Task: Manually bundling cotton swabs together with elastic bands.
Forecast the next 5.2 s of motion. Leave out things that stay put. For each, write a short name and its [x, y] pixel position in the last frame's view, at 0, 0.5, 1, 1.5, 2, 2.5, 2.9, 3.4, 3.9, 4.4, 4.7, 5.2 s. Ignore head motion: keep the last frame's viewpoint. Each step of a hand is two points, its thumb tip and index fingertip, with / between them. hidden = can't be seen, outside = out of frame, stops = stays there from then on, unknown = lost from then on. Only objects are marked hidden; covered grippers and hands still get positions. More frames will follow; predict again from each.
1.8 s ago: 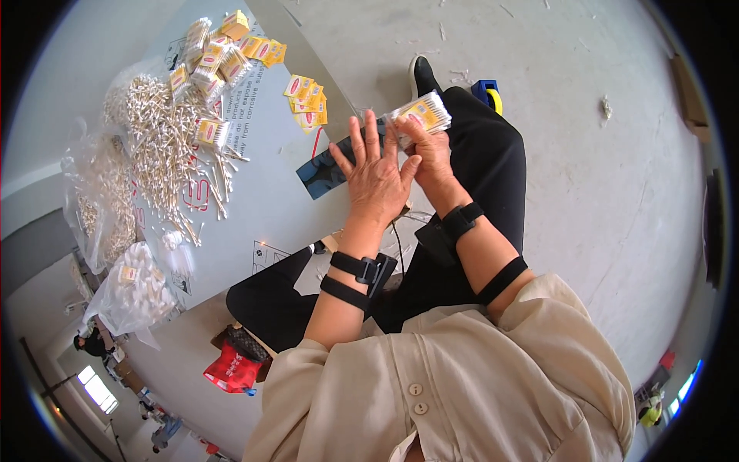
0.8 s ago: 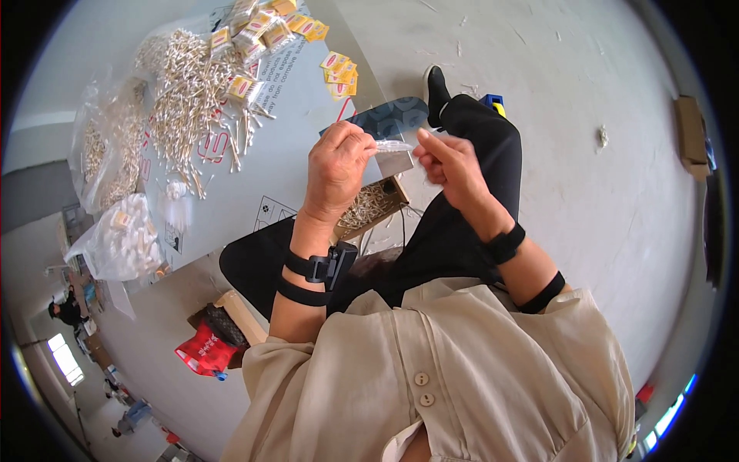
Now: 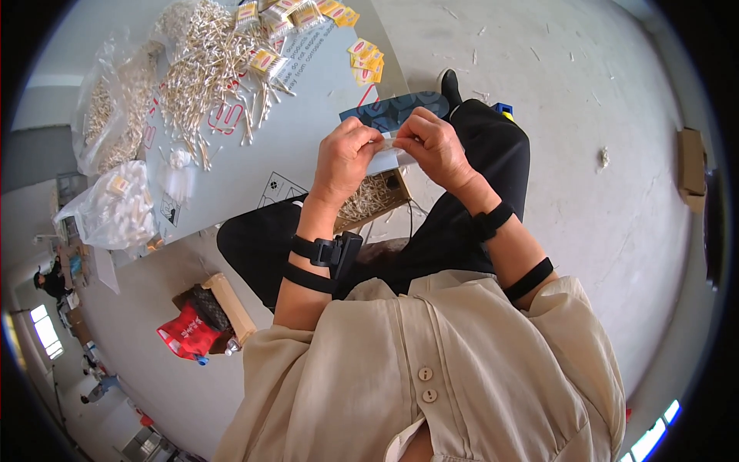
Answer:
small clear packet of cotton swabs with yellow label: [388, 141] [387, 141] [389, 148] [383, 143] [375, 147] [378, 153] [375, 155] [367, 158] [357, 165] [340, 153] [357, 146] [356, 151]
left hand: [376, 145]/[378, 139] [381, 149]/[380, 145] [373, 152]/[371, 148] [363, 147]/[360, 143] [358, 141]/[357, 141] [354, 152]/[349, 148] [354, 152]/[350, 148] [358, 151]/[355, 149] [328, 161]/[326, 161] [319, 163]/[318, 160] [343, 156]/[342, 151] [353, 146]/[347, 149]
right hand: [400, 143]/[406, 140] [398, 150]/[403, 143] [405, 150]/[411, 141] [405, 148]/[409, 142] [384, 141]/[387, 138] [402, 145]/[401, 137] [373, 147]/[375, 138] [371, 151]/[373, 145] [377, 145]/[381, 141] [357, 152]/[349, 134] [367, 133]/[361, 129] [364, 143]/[362, 140]

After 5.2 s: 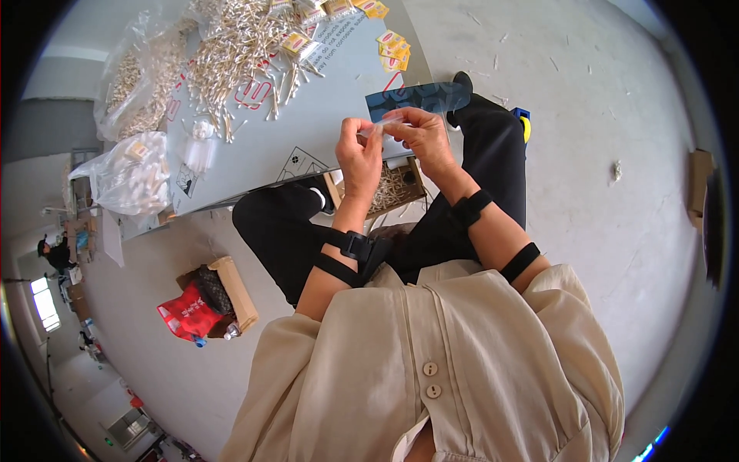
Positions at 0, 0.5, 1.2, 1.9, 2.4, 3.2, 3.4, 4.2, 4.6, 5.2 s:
small clear packet of cotton swabs with yellow label: [379, 131] [382, 130] [378, 138] [375, 147] [368, 151] [365, 152] [364, 153] [365, 157] stops
left hand: [377, 126]/[370, 128] [376, 129]/[372, 125] [354, 130]/[352, 131] [344, 136]/[344, 143] [343, 139]/[340, 147] [344, 143]/[345, 148] [342, 140]/[345, 146] [346, 144]/[353, 149] stops
right hand: [388, 123]/[386, 120] [390, 122]/[392, 121] [397, 118]/[397, 114] [379, 128]/[377, 137] [373, 133]/[376, 143] [372, 132]/[372, 146] [372, 132]/[371, 145] [374, 136]/[371, 152] stops

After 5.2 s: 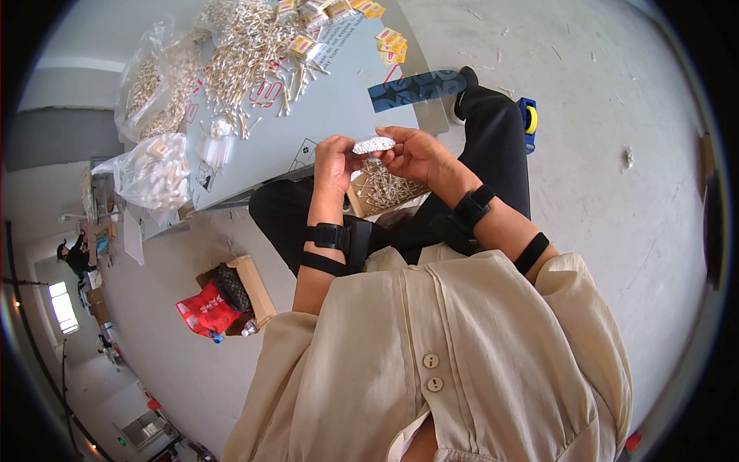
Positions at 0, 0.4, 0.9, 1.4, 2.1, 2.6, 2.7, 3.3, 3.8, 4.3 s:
small clear packet of cotton swabs with yellow label: [373, 144] [367, 133] [333, 132] [320, 137] [326, 144] [333, 139] [334, 139] [337, 143] [342, 129] [340, 145]
left hand: [349, 137]/[355, 140] [335, 121]/[333, 100] [333, 155]/[327, 127] [330, 167]/[314, 138] [347, 157]/[340, 131] [348, 146]/[342, 128] [349, 147]/[343, 129] [351, 150]/[345, 130] [334, 145]/[319, 115] [351, 157]/[346, 131]
right hand: [378, 127]/[374, 141] [374, 119]/[368, 129] [336, 111]/[332, 121] [325, 118]/[327, 132] [337, 120]/[332, 127] [344, 123]/[330, 125] [346, 123]/[332, 125] [349, 123]/[345, 131] [355, 119]/[347, 128] [350, 130]/[349, 137]

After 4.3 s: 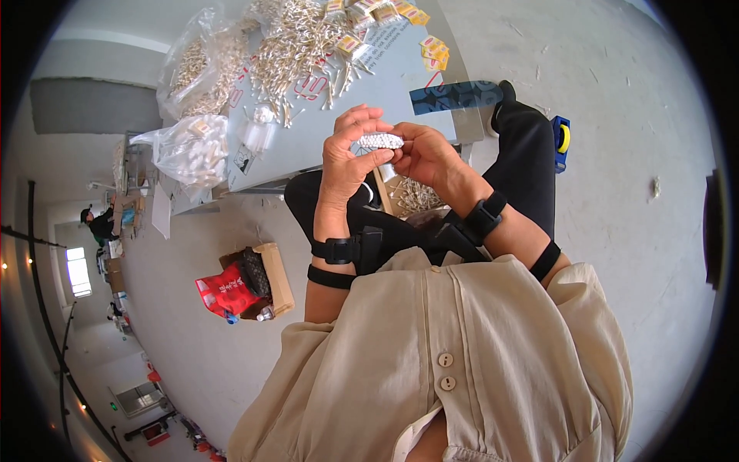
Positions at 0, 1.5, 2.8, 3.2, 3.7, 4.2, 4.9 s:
small clear packet of cotton swabs with yellow label: [380, 141] [377, 113] [368, 141] [361, 148] stops
left hand: [390, 152]/[387, 128] [376, 124]/[361, 128] [379, 137]/[366, 124] [380, 141]/[363, 131] [376, 140]/[360, 128] [371, 139]/[355, 128] [375, 141]/[364, 129]
right hand: [390, 128]/[389, 135] [382, 125]/[366, 127] [378, 123]/[352, 115] [376, 123]/[352, 108] [378, 122]/[354, 109] [378, 130]/[359, 117] [375, 135]/[358, 126]

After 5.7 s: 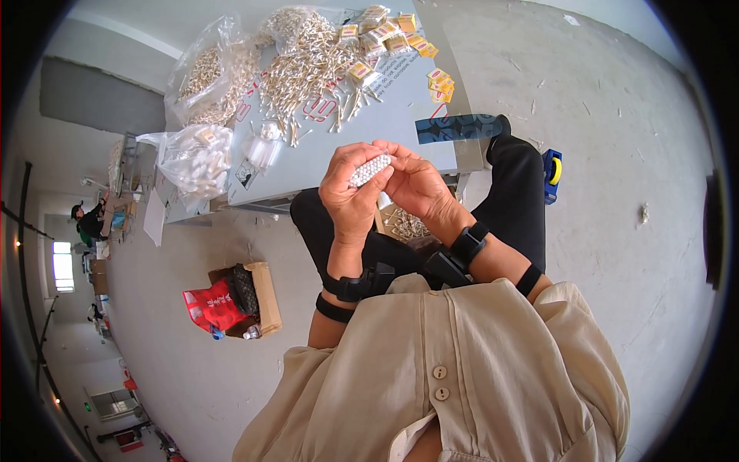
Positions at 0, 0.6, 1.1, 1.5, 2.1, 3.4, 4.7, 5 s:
small clear packet of cotton swabs with yellow label: [369, 170] [366, 164] [384, 171] [389, 169] [390, 170] [387, 169] [391, 175] [385, 173]
left hand: [389, 168]/[377, 153] [381, 159]/[368, 148] [397, 170]/[389, 156] [397, 175]/[390, 157] [398, 177]/[392, 160] [389, 177]/[385, 160] [391, 184]/[388, 169] [391, 180]/[388, 162]
right hand: [390, 154]/[376, 144] [387, 161]/[374, 143] [386, 171]/[378, 152] [396, 173]/[393, 154] [396, 175]/[391, 155] [393, 170]/[390, 154] [396, 173]/[393, 159] [391, 172]/[386, 153]

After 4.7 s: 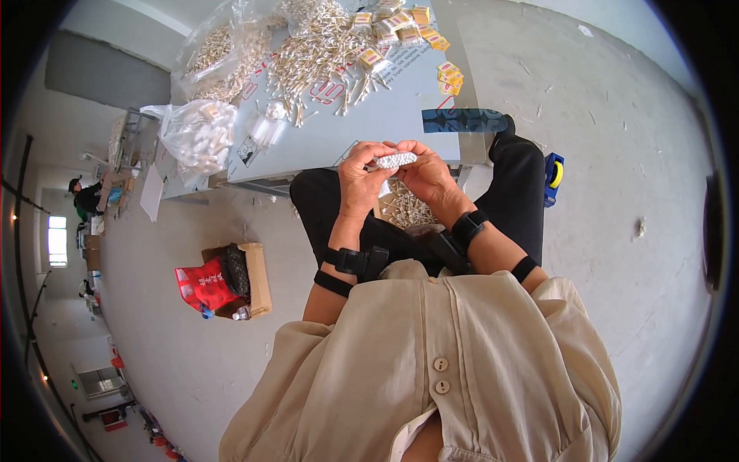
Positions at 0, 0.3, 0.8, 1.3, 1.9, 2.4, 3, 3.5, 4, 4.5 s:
small clear packet of cotton swabs with yellow label: [395, 159] [389, 158] [369, 151] [364, 150] [354, 153] [321, 158] [347, 161] [324, 188] [270, 210] [258, 223]
left hand: [394, 169]/[392, 153] [395, 164]/[393, 146] [376, 156]/[371, 139] [372, 154]/[365, 138] [361, 158]/[353, 142] [332, 164]/[321, 152] [357, 171]/[346, 169] [334, 195]/[320, 191] [280, 212]/[267, 209] [269, 224]/[258, 220]
right hand: [399, 158]/[398, 144] [394, 157]/[391, 138] [386, 149]/[384, 135] [382, 147]/[378, 136] [372, 148]/[367, 139] [370, 161]/[364, 155] [410, 154]/[404, 155] [394, 165]/[389, 168] [414, 157]/[410, 159] [418, 145]/[416, 146]

